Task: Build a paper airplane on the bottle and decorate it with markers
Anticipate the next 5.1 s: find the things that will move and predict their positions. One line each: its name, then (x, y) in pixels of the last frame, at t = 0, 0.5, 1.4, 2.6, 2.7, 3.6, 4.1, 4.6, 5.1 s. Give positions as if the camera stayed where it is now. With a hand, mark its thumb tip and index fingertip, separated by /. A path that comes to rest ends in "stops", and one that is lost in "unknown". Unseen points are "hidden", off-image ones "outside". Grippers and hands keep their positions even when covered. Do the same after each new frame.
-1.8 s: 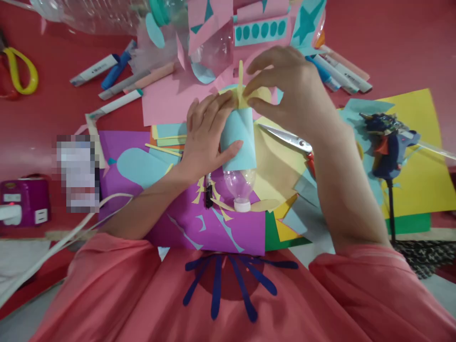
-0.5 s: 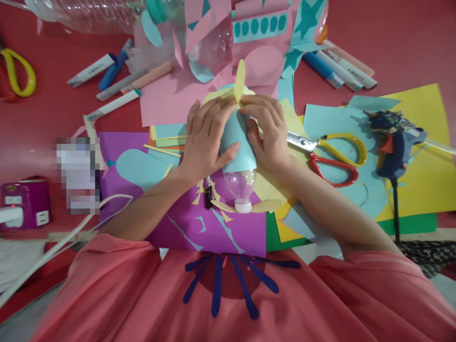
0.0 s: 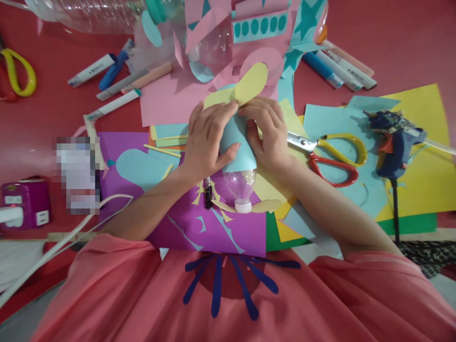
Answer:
left hand: (239, 145)/(239, 107) (236, 144)/(237, 107) (237, 146)/(231, 105) (235, 147)/(231, 102) (236, 146)/(231, 103) (237, 145)/(234, 102) (236, 144)/(234, 103) (237, 147)/(231, 103) (234, 147)/(230, 105)
right hand: (249, 123)/(227, 117) (248, 123)/(227, 105) (252, 124)/(234, 105) (251, 124)/(231, 105) (250, 123)/(229, 107) (250, 124)/(231, 115) (268, 109)/(255, 107) (242, 132)/(228, 105) (237, 130)/(226, 104)

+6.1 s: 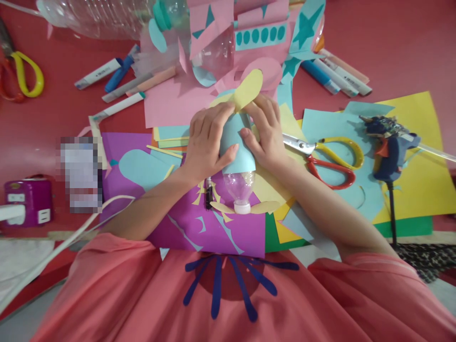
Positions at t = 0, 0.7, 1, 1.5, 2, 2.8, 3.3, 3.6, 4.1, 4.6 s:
light blue paper wing: (145, 168) (145, 168) (145, 168) (145, 168) (145, 168) (145, 168) (145, 168) (146, 165) (189, 161) (216, 163)
left hand: (236, 149)/(234, 106) (235, 149)/(233, 108) (236, 148)/(236, 105) (235, 147)/(238, 104) (239, 147)/(231, 105) (238, 146)/(235, 107) (202, 162)/(203, 138) (170, 181)/(170, 181) (240, 176)/(237, 176) (218, 131)/(210, 146)
right hand: (242, 133)/(232, 108) (241, 133)/(229, 107) (234, 133)/(228, 105) (238, 133)/(232, 109) (238, 132)/(232, 103) (234, 133)/(228, 104) (253, 117)/(241, 101) (259, 112)/(253, 109) (234, 184)/(229, 173) (261, 173)/(255, 166)

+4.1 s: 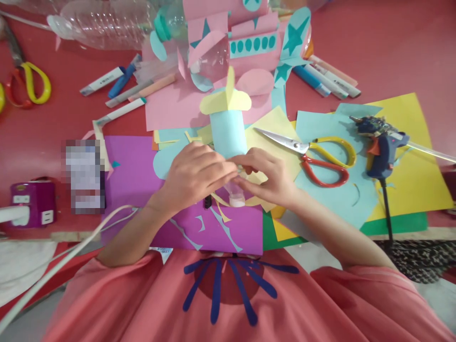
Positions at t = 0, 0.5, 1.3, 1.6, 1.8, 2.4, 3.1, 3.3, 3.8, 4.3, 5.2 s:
light blue paper wing: (187, 158) (211, 159) (209, 174) (209, 175) (211, 181) (209, 183) stops
dark blue hot glue gun: (383, 145) (383, 145) (386, 144) (377, 148) (367, 152) (287, 154) (282, 159) stops
left hand: (236, 174)/(234, 175) (214, 132)/(208, 147) (222, 157)/(213, 163) (223, 159)/(213, 165) (222, 163)/(216, 171) (224, 166)/(219, 171) (223, 168)/(215, 175) stops
right hand: (231, 182)/(226, 171) (255, 170)/(249, 164) (372, 149)/(384, 162) unknown

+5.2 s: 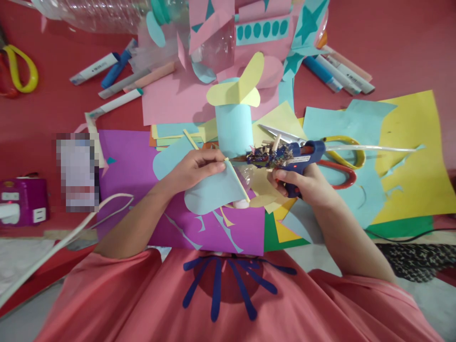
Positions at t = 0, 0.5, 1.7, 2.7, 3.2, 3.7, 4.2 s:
light blue paper wing: (213, 189) (212, 187) (210, 179) (207, 172) (204, 167) (201, 164) (199, 163)
dark blue hot glue gun: (291, 161) (292, 161) (294, 161) (296, 160) (299, 159) stops
left hand: (225, 167)/(215, 173) (223, 165)/(216, 171) (219, 156)/(207, 164) (209, 147)/(197, 156) (207, 140)/(194, 152) (201, 136)/(194, 146) (198, 134)/(188, 146)
right hand: (269, 174)/(280, 182) (269, 175)/(281, 183) (270, 175)/(283, 181) (272, 176)/(287, 182) (275, 175)/(290, 183) stops

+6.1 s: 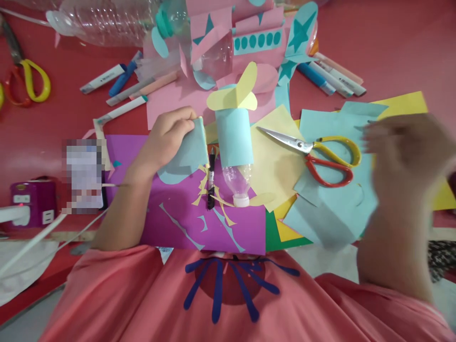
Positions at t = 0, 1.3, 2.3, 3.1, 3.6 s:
plastic bottle airplane with blue wrap and yellow tail: (234, 143) (243, 148) stops
light blue paper wing: (187, 152) (201, 157) (206, 157) (206, 156) (204, 147)
left hand: (193, 126)/(184, 136) (213, 137)/(202, 146) (214, 135)/(214, 143) (216, 135)/(212, 143) (197, 149)/(205, 162)
right hand: (367, 135)/(356, 136) (251, 143)/(251, 130) stops

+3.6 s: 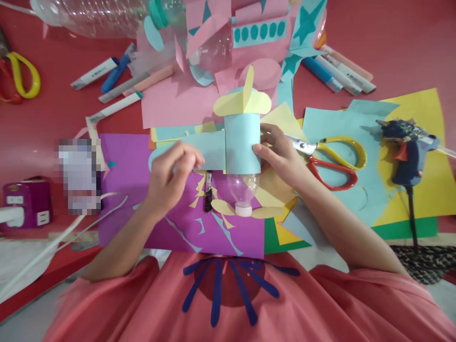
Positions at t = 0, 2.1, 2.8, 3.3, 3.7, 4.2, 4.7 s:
light blue paper wing: (199, 149) (197, 153) (192, 154) (194, 152) stops
left hand: (193, 152)/(201, 164) (222, 170)/(227, 171) (215, 170)/(225, 170) unknown
right hand: (251, 146)/(251, 132) (249, 163)/(241, 128) (246, 167)/(239, 128) (246, 166)/(239, 127) (247, 166)/(243, 129) (244, 170)/(240, 128) (244, 170)/(239, 129)

